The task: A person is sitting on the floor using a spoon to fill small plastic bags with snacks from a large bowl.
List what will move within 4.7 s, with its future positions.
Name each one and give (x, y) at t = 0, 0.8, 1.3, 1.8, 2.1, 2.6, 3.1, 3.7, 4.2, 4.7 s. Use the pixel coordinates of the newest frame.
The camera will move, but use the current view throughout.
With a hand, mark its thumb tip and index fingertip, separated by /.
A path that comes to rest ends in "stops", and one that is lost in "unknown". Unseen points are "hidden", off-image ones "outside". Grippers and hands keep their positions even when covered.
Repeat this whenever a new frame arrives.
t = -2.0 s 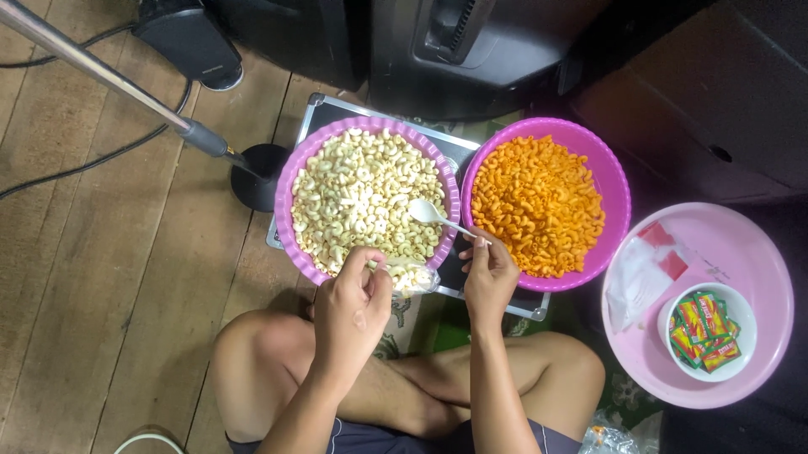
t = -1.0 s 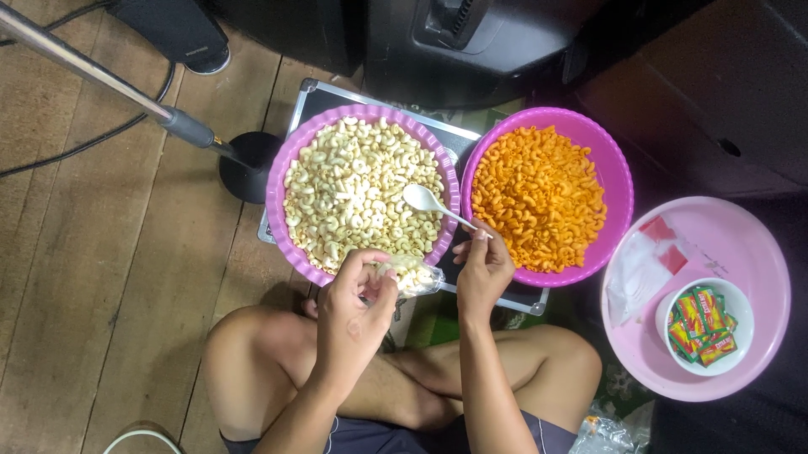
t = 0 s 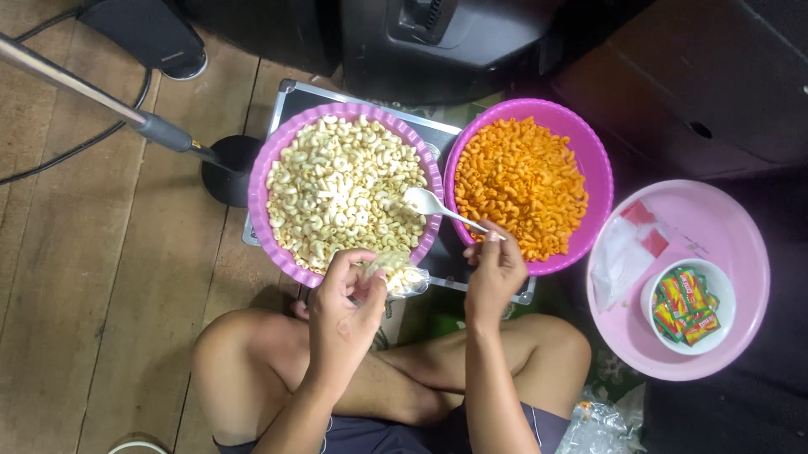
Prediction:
white plastic spoon: (446, 212) (451, 267) (423, 275) (433, 212) (431, 209) (431, 212) (464, 235) (471, 227) (423, 211) (436, 211)
left hand: (381, 284)/(378, 260) (379, 273)/(381, 261) (382, 280)/(381, 263) (387, 287)/(389, 270) (389, 286)/(391, 269) (393, 286)/(392, 270) (386, 281)/(387, 267) stops
right hand: (491, 236)/(481, 222) (521, 298)/(509, 283) (470, 303)/(451, 292) (463, 216)/(457, 213) (460, 220)/(451, 214) (472, 223)/(458, 215) (530, 249)/(513, 235) (523, 245)/(511, 233) (462, 222)/(451, 214) (481, 224)/(468, 216)

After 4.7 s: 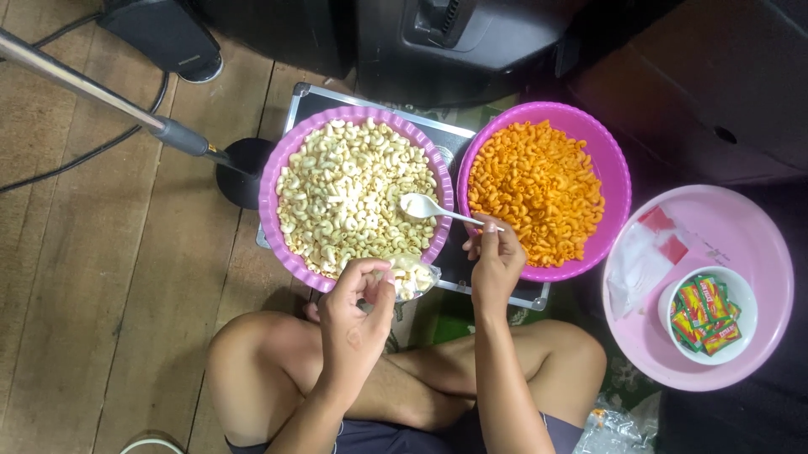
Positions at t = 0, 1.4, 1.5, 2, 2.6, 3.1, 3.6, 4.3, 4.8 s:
white plastic spoon: (443, 212) (432, 209) (432, 210) (466, 224) (472, 271) (441, 225) (432, 214) (500, 234) (422, 285)
small clear plastic snack bag: (409, 277) (406, 275) (406, 278) (407, 276) (405, 270) (406, 270) (405, 271) (406, 272) (455, 374)
left hand: (393, 289)/(391, 270) (387, 283)/(389, 272) (387, 286)/(390, 273) (393, 286)/(389, 268) (398, 285)/(390, 260) (396, 290)/(391, 261) (392, 290)/(389, 261) (390, 285)/(391, 267) (440, 403)/(434, 400)
right hand: (489, 225)/(475, 217) (470, 219)/(459, 211) (468, 222)/(457, 215) (523, 242)/(511, 229) (539, 305)/(529, 289) (482, 240)/(474, 229) (480, 228)/(468, 218) (547, 265)/(545, 252) (510, 379)/(521, 327)

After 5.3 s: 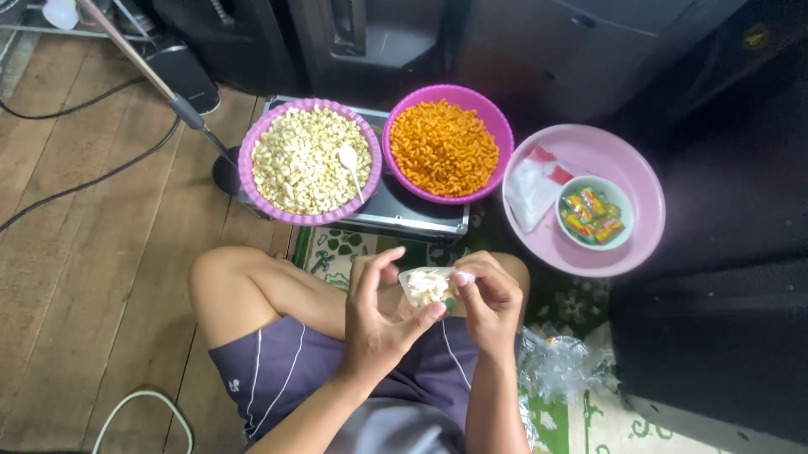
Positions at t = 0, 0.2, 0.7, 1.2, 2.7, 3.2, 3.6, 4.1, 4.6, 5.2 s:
small clear plastic snack bag: (428, 289) (427, 310) (405, 316) (391, 295) (399, 277) (396, 274) (393, 274) (398, 282) stops
left hand: (440, 306)/(404, 253) (418, 310)/(420, 300) (392, 316)/(392, 305) (386, 289)/(385, 283) (398, 262)/(398, 258) (396, 272)/(396, 259) (390, 268)/(394, 258) (388, 272)/(393, 262) (397, 275)/(398, 265) (389, 277)/(389, 276)
right hand: (456, 278)/(454, 279) (451, 290)/(448, 294) (430, 298)/(429, 301) (409, 273)/(404, 287) (402, 266)/(404, 265) (418, 263)/(416, 258) (401, 269)/(399, 264) (407, 275)/(402, 266) (411, 269)/(408, 264) (407, 281)/(401, 251)

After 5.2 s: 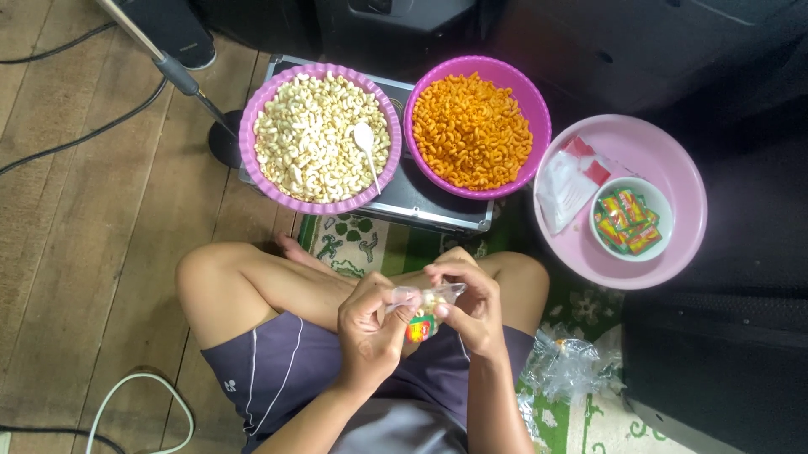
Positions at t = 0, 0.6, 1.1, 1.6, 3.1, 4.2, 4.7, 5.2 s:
white plastic spoon: (369, 154) (369, 154) (369, 154) (369, 154) (369, 154) (383, 148) (388, 150) (383, 156)
small clear plastic snack bag: (423, 311) (418, 313) (421, 314) (413, 305) (337, 181) (336, 170) stops
left hand: (414, 306)/(414, 306) (419, 297)/(423, 291) (406, 309)/(418, 290) (417, 299)/(414, 289) (328, 190)/(330, 176) (328, 187)/(323, 169) stops
right hand: (435, 312)/(428, 274) (430, 288)/(428, 292) (431, 308)/(422, 284) (426, 300)/(417, 281) (359, 171)/(360, 176) (412, 165)/(406, 157) (417, 165)/(410, 160) (412, 171)/(405, 170)

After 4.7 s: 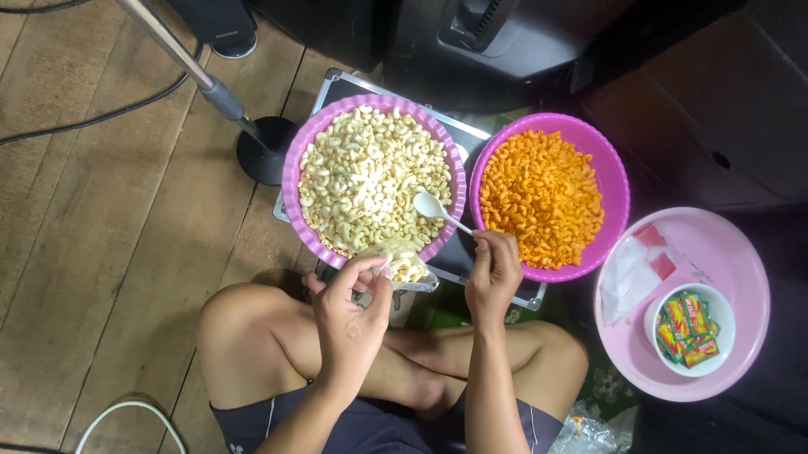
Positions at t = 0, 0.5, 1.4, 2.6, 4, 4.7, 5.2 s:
white plastic spoon: (449, 218) (438, 218) (482, 269) (433, 213) (480, 242) (428, 236) (428, 236)
small clear plastic snack bag: (403, 265) (402, 264) (410, 261) (413, 262) (410, 261) (447, 352) outside
left hand: (390, 282)/(390, 262) (392, 280)/(392, 263) (396, 264)/(397, 249) (394, 269)/(396, 253) (396, 258)/(397, 250) (438, 367)/(438, 361) outside
right hand: (481, 242)/(474, 236) (470, 242)/(462, 238) (546, 305)/(537, 298) (470, 235)/(460, 226) (531, 268)/(520, 258) (450, 359)/(453, 337) outside

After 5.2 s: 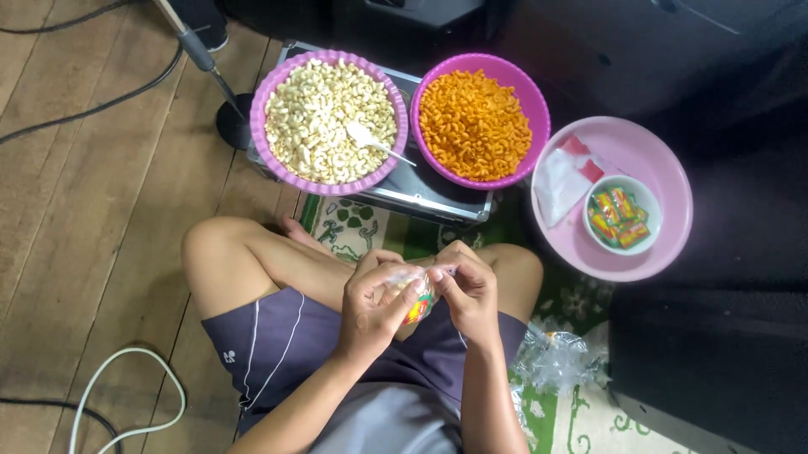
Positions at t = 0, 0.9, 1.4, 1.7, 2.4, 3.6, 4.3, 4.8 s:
small clear plastic snack bag: (419, 296) (422, 293) (424, 301) (425, 299) (429, 283) (421, 290) (432, 289) (431, 284)
right hand: (429, 269)/(429, 281) (424, 281)/(425, 279) (430, 278)/(430, 278) (434, 270)/(432, 273) (438, 263)/(437, 265) (440, 272)/(436, 278) (449, 282)/(447, 280) (444, 289)/(442, 271)

